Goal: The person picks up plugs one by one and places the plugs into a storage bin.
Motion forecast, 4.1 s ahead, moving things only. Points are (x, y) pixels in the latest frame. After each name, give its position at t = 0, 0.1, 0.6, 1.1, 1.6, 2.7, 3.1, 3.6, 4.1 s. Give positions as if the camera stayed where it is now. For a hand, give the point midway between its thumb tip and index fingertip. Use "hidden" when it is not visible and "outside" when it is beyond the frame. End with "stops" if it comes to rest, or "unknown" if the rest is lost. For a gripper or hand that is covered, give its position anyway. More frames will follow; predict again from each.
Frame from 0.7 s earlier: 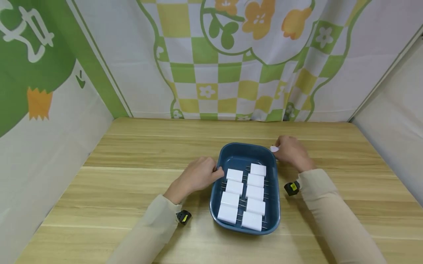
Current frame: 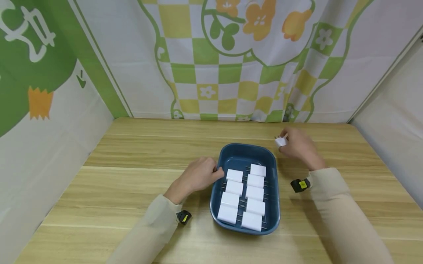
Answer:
white plug: (281, 142) (280, 139) (259, 148) (242, 160) (238, 162) (236, 165) (235, 160) stops
blue storage bin: (245, 188) (245, 188) (245, 188) (245, 188) (245, 188) (245, 188) (245, 189) (243, 182) (243, 173)
left hand: (211, 174) (211, 174) (211, 174) (212, 174) (211, 173) (211, 173) (211, 173) (209, 168) (209, 164)
right hand: (273, 142) (271, 140) (251, 146) (234, 158) (231, 160) (230, 162) (246, 155) (261, 161) (257, 157)

